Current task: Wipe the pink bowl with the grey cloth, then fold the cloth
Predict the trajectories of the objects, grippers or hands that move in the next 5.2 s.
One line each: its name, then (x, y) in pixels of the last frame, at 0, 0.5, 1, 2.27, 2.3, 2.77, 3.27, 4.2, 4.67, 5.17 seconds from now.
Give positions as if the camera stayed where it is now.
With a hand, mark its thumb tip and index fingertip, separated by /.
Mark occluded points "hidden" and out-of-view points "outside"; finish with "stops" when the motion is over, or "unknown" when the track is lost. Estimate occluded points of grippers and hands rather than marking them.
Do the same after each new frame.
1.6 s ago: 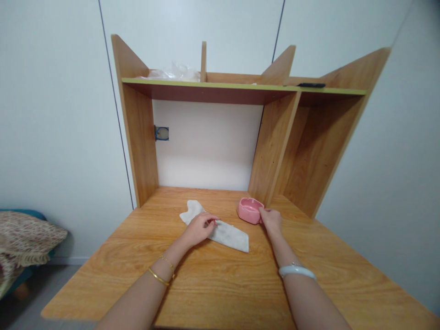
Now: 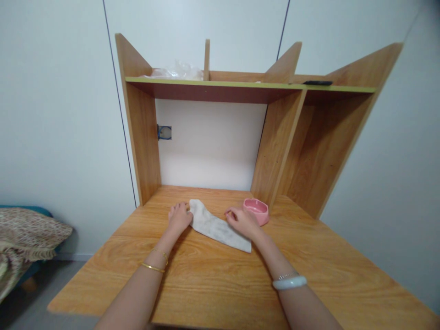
grey cloth: (217, 228) (218, 229) (217, 230) (214, 234) (214, 234) (222, 222) (227, 214) (216, 192) (216, 218) (213, 221)
left hand: (188, 214)/(186, 206) (189, 219)/(187, 214) (186, 210)/(182, 209) (193, 211)/(197, 211) (193, 211)/(197, 212) (195, 214)/(200, 211) (206, 229)/(209, 216) (211, 228)/(216, 211) (210, 241)/(222, 236) (207, 215)/(205, 223)

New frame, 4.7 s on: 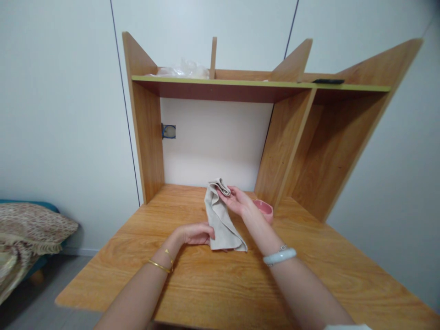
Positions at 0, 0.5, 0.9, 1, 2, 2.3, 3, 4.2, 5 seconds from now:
grey cloth: (221, 218) (216, 222) (217, 222) (217, 221) (213, 222) (214, 223) (217, 229) (220, 240) (220, 239)
left hand: (214, 242)/(225, 237) (211, 215)/(209, 223) (211, 218)/(213, 211) (212, 217)/(212, 207) (199, 220)/(197, 224) (201, 222)/(198, 227) (208, 233)/(206, 237) (195, 210)/(195, 209) (203, 200)/(203, 200)

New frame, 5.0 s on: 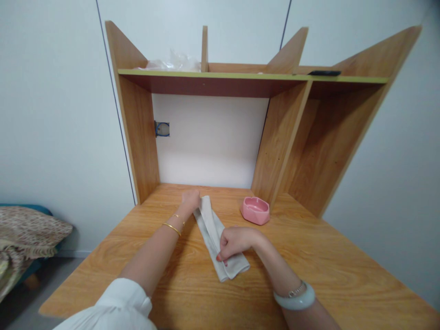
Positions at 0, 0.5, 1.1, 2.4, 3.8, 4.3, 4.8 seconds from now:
grey cloth: (216, 238) (217, 240) (220, 242) (225, 230) (214, 219) (217, 221) (221, 238)
right hand: (220, 264)/(226, 264) (222, 252)/(222, 258) (227, 230)/(229, 231) (228, 213)/(238, 222) (228, 215)/(228, 215) (227, 217)/(229, 216) (232, 226)/(233, 224)

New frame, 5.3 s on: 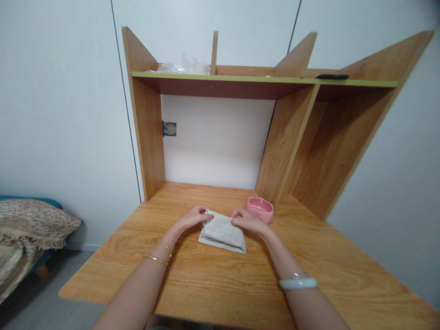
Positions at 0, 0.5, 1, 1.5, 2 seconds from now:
grey cloth: (223, 232) (222, 234) (224, 237) (267, 238) (269, 236)
left hand: (215, 218)/(210, 218) (209, 221)/(207, 214) (212, 237)/(213, 230) (204, 214)/(203, 218) (206, 215)/(203, 222)
right hand: (234, 224)/(233, 222) (232, 225)/(235, 224) (234, 237)/(245, 237) (280, 238)/(288, 238) (260, 214)/(257, 210)

